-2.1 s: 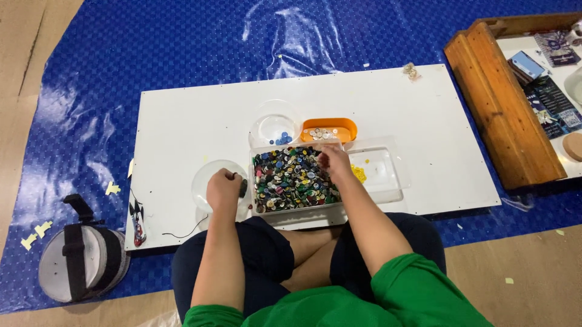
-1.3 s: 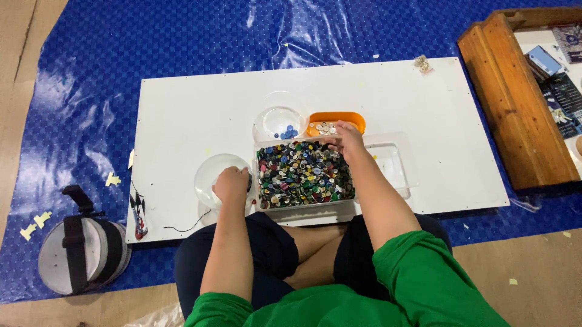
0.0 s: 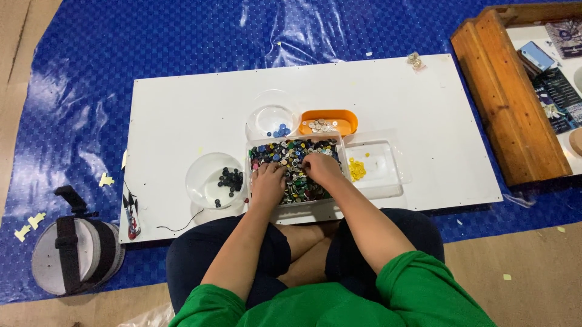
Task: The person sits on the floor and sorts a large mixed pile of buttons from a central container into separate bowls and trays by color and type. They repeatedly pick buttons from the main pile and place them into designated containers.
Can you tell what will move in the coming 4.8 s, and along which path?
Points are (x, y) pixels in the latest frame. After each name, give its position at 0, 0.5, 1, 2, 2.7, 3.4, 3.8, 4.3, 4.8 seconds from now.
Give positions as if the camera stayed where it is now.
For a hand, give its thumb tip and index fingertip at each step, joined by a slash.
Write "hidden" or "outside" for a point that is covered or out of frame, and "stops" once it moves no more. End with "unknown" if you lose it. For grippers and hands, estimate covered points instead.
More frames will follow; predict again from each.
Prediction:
yellow button: hidden hidden (305, 167) (354, 164) hidden hidden hidden hidden hidden
left hand: (284, 179)/(285, 170) (292, 178)/(291, 174) (288, 172)/(287, 172) (228, 188)/(228, 188) (277, 174)/(274, 174) (279, 183)/(279, 180) (277, 181)/(281, 176) (273, 180)/(285, 175) (285, 185)/(286, 177)
right hand: (306, 167)/(305, 169) (307, 168)/(307, 172) (307, 170)/(305, 171) (356, 165)/(354, 162) (329, 164)/(326, 166) (301, 177)/(298, 171) (301, 179)/(302, 177) (302, 175)/(303, 182) (303, 179)/(303, 177)

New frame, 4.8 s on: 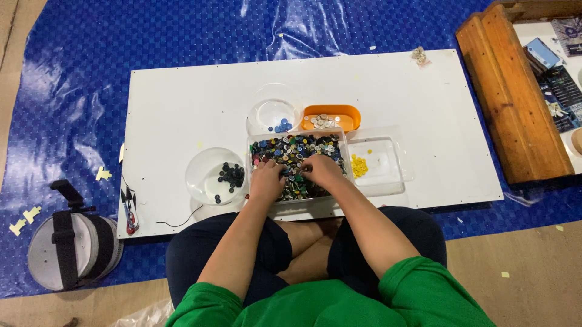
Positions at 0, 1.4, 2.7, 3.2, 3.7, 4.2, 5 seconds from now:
yellow button: hidden hidden (314, 161) (368, 152) (363, 161) hidden hidden
black button: hidden hidden (277, 154) (207, 173) (215, 178) hidden hidden
left hand: (284, 178)/(285, 169) (281, 166)/(280, 161) (277, 160)/(279, 156) (205, 177)/(204, 176) (214, 181)/(210, 182) (235, 173)/(234, 172) (275, 153)/(281, 148)
right hand: (302, 171)/(302, 169) (307, 165)/(311, 176) (317, 168)/(314, 165) (372, 155)/(369, 150) (366, 171)/(365, 168) (355, 151)/(350, 145) (303, 153)/(298, 147)

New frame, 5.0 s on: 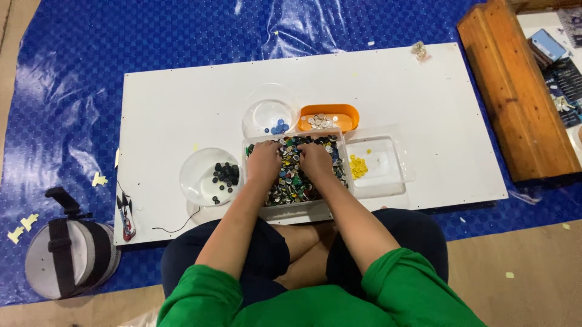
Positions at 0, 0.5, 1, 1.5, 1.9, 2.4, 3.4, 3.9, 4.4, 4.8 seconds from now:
blue button: hidden hidden hidden (302, 136) (283, 129) hidden hidden hidden hidden hidden
left hand: (275, 153)/(280, 148) (281, 142)/(285, 135) (279, 146)/(277, 146) (285, 159)/(284, 158) (284, 162)/(286, 160) (288, 162)/(287, 162) (315, 122)/(309, 121) (304, 195)/(303, 185) (303, 207)/(292, 180) (287, 191)/(288, 177)
right hand: (302, 152)/(298, 147) (299, 154)/(298, 150) (299, 147)/(298, 146) (305, 139)/(305, 141) (286, 128)/(288, 126) (306, 138)/(303, 133) (323, 206)/(322, 211) (327, 192)/(323, 173) (314, 200)/(301, 183) (316, 181)/(310, 174)

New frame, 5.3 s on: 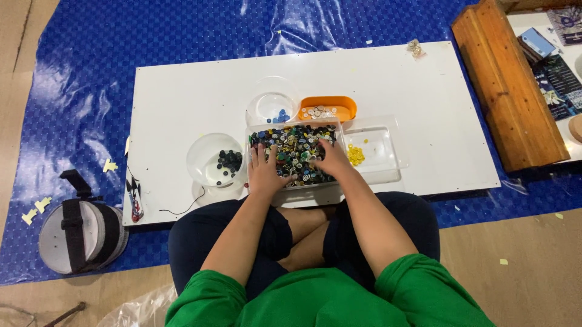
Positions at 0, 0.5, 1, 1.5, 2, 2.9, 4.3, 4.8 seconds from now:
blue button: hidden hidden hidden hidden hidden hidden (274, 154) (270, 125)
white button: hidden hidden hidden hidden hidden hidden (307, 142) (325, 120)
left hand: (295, 177)/(275, 147) (295, 181)/(278, 155) (277, 163)/(281, 158) (283, 159)/(271, 143) (286, 173)/(285, 159) (277, 168)/(280, 162) (276, 157)/(277, 156) (269, 127)/(266, 128)
right hand: (310, 160)/(318, 140) (294, 180)/(292, 148) (311, 158)/(303, 150) (301, 158)/(311, 136) (293, 169)/(291, 153) (321, 160)/(313, 154) (306, 143)/(307, 140) (325, 124)/(324, 120)

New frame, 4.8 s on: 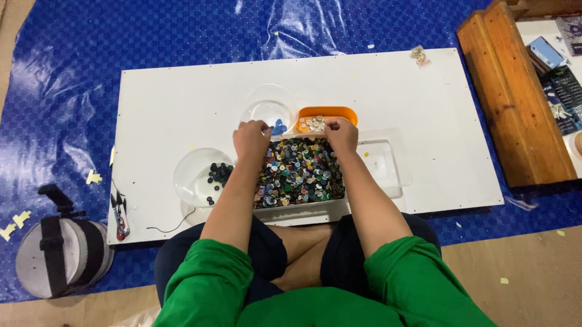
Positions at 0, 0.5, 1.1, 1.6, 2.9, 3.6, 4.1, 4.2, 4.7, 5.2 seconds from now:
left hand: (269, 131)/(266, 131) (269, 129)/(262, 133) (274, 137)/(277, 135) (284, 183)/(279, 159) (292, 179)/(291, 172) (285, 178)/(285, 168) (291, 182)/(290, 175) (289, 181)/(289, 174) stops
right hand: (326, 128)/(326, 124) (329, 124)/(328, 123) (320, 130)/(319, 135) (311, 165)/(308, 157) (314, 164)/(314, 161) (310, 163)/(310, 164) (312, 163)/(312, 163) (312, 164)/(313, 164) (312, 159)/(313, 162) (308, 154)/(306, 157)

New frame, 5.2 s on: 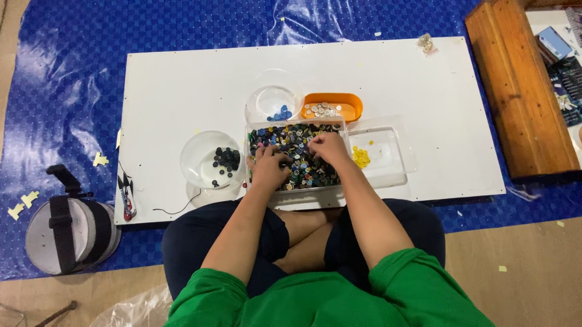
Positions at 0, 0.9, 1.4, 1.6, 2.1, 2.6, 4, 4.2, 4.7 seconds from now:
purple button: (309, 144) (287, 115) (294, 107) stops
left hand: (287, 169)/(288, 163) (289, 173)/(289, 171) (293, 170)/(292, 170) (293, 168)/(289, 167) (299, 179)/(286, 151) (290, 169)/(289, 152) (309, 159)/(309, 160) (314, 166)/(314, 162) (309, 170)/(309, 166)
right hand: (309, 145)/(307, 148) (288, 116)/(288, 115) (308, 129)/(305, 129) (320, 158)/(322, 159) (316, 184)/(314, 156) (319, 162)/(315, 150) (327, 168)/(326, 166) (326, 169)/(327, 165) (326, 163)/(326, 160)

